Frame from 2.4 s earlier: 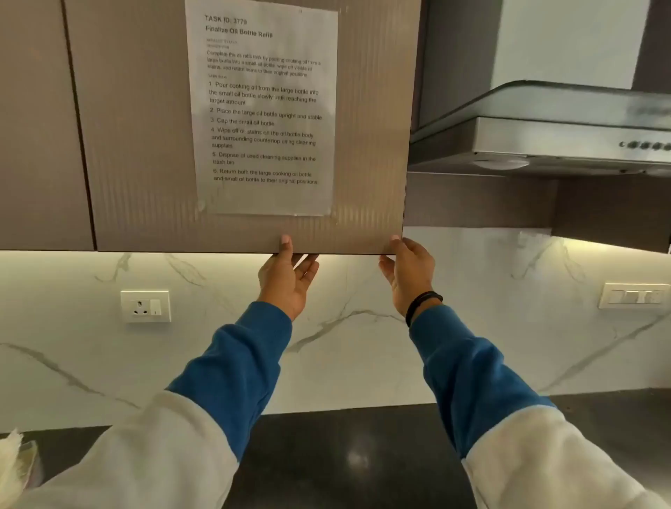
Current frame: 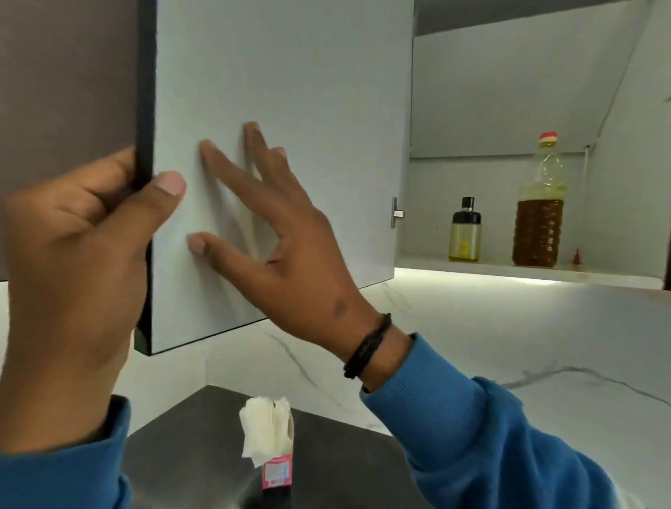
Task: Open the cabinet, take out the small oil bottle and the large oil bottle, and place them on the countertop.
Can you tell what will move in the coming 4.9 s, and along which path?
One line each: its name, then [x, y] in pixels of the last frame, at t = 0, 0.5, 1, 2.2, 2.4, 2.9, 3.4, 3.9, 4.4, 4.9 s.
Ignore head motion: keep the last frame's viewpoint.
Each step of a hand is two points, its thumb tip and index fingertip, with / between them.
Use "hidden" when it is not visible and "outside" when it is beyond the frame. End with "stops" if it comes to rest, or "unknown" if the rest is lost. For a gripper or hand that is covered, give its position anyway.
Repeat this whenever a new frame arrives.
cabinet door: [278, 157] [254, 175] [283, 182] stops
small glass oil bottle: [465, 237] [465, 237] [465, 237] [470, 239] [473, 232] [501, 301] [548, 489] outside outside outside
black cap with oil brush: [468, 205] [468, 205] [468, 205] [473, 204] [476, 195] [500, 252] [536, 434] [483, 508] outside outside
right hand: [208, 232]/[229, 151] [224, 233]/[244, 166] [427, 229]/[435, 196] [473, 240]/[480, 241] [476, 234]/[483, 229] [510, 302]/[511, 287] [553, 495]/[551, 466] outside outside outside

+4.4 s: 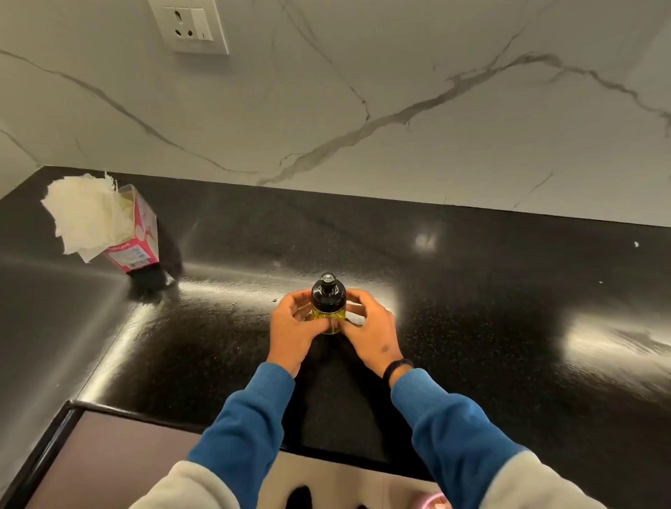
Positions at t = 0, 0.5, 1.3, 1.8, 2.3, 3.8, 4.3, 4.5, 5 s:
large plastic oil bottle: hidden hidden hidden hidden hidden hidden [498, 259] [476, 288] [461, 314]
red bottle cap: hidden hidden hidden hidden hidden hidden [547, 84] [497, 176] [481, 249]
left hand: [336, 326]/[316, 295] [294, 320]/[286, 284] unknown
right hand: [333, 319]/[341, 292] [355, 305]/[355, 274] unknown

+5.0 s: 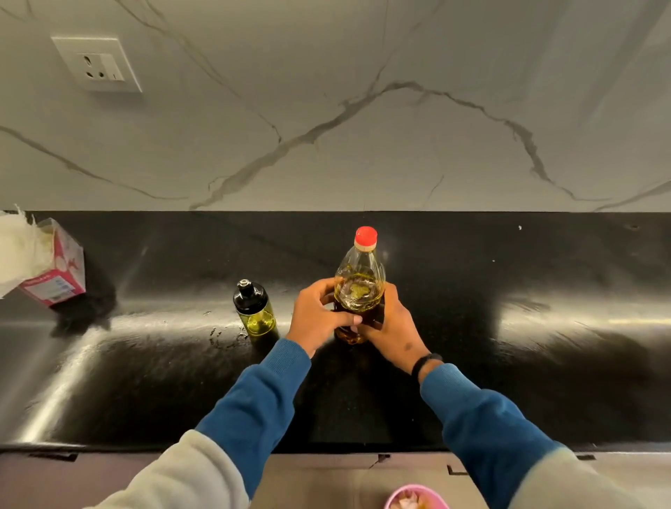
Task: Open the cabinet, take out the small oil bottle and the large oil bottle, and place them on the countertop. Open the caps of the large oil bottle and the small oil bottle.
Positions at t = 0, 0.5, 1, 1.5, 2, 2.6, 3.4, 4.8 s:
large plastic oil bottle: [359, 293] [358, 293] [356, 292] [354, 291] [359, 291] [358, 294] [358, 293] [359, 278]
red bottle cap: [366, 236] [365, 236] [365, 243] [368, 236] [367, 234] [362, 232] [369, 227] [402, 345]
left hand: [361, 323]/[344, 285] [370, 277]/[340, 240] [381, 252]/[370, 244] [379, 254]/[370, 243] [377, 254]/[368, 240] [377, 250]/[368, 239] [376, 253]/[368, 240] [409, 355]/[393, 329]
right hand: [349, 325]/[369, 283] [405, 264]/[395, 251] [347, 225]/[371, 222] [355, 237]/[358, 229] [357, 244]/[347, 226] [344, 237]/[353, 229] [357, 232]/[349, 219] [402, 351]/[405, 348]

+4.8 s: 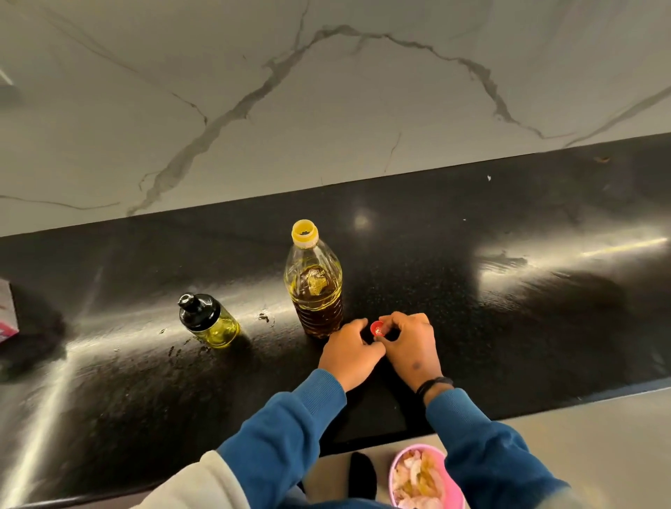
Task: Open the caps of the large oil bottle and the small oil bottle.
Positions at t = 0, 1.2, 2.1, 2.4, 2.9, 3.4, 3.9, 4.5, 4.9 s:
black cap with oil brush: [192, 304] [186, 303] [190, 301] [187, 296] [199, 292] [202, 283] [202, 282] [214, 295] [213, 290]
left hand: [382, 343]/[365, 314] [218, 336]/[170, 305] [228, 326]/[206, 301] [227, 327]/[207, 308] [229, 327]/[205, 300] stops
right hand: [377, 337]/[379, 333] [166, 304]/[182, 285] [176, 308]/[190, 296] [186, 291]/[172, 298] [201, 286]/[185, 284] [209, 279]/[188, 270] [206, 283]/[193, 264] [214, 296]/[207, 277] [214, 292]/[207, 274]

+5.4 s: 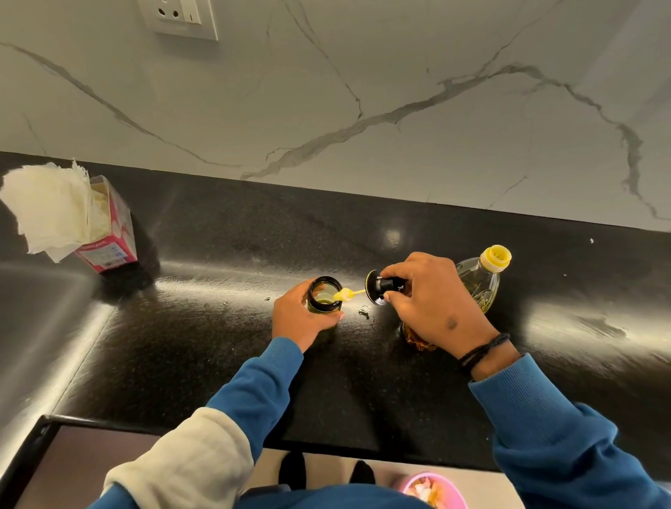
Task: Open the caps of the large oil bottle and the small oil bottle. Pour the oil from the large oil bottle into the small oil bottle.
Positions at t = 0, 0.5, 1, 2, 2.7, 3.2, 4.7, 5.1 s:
large plastic oil bottle: [470, 291] [470, 291] [470, 291] [470, 291] [470, 291] [470, 291] [459, 295] [428, 296]
black cap with oil brush: [377, 287] [379, 294] [396, 323] [376, 345] [375, 340] [360, 317] stops
left hand: [345, 316]/[321, 284] [344, 317]/[321, 285] [345, 320]/[324, 285] [343, 322]/[321, 289] [344, 323]/[321, 291] [350, 317]/[298, 266] [452, 323]/[429, 287] [444, 314]/[407, 292]
right hand: [385, 288]/[379, 267] [388, 300]/[383, 278] [395, 336]/[404, 322] [370, 356]/[381, 348] [370, 353]/[394, 336] [382, 343]/[402, 336] [416, 311]/[458, 282] [401, 320]/[424, 269]

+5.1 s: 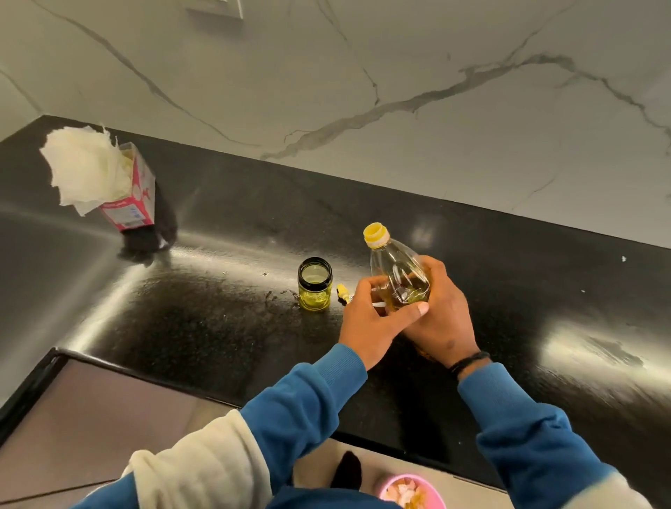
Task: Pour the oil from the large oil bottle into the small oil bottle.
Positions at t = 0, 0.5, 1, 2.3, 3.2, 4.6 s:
large plastic oil bottle: [405, 283] [390, 298] [388, 305] [393, 304] stops
left hand: [424, 306]/[393, 281] [400, 287]/[375, 278] [382, 287]/[365, 282] [372, 282]/[358, 280] [372, 280]/[361, 280] [372, 283]/[364, 282]
right hand: [380, 307]/[411, 259] [372, 327]/[390, 263] [375, 331]/[381, 258] [368, 324]/[374, 255] stops

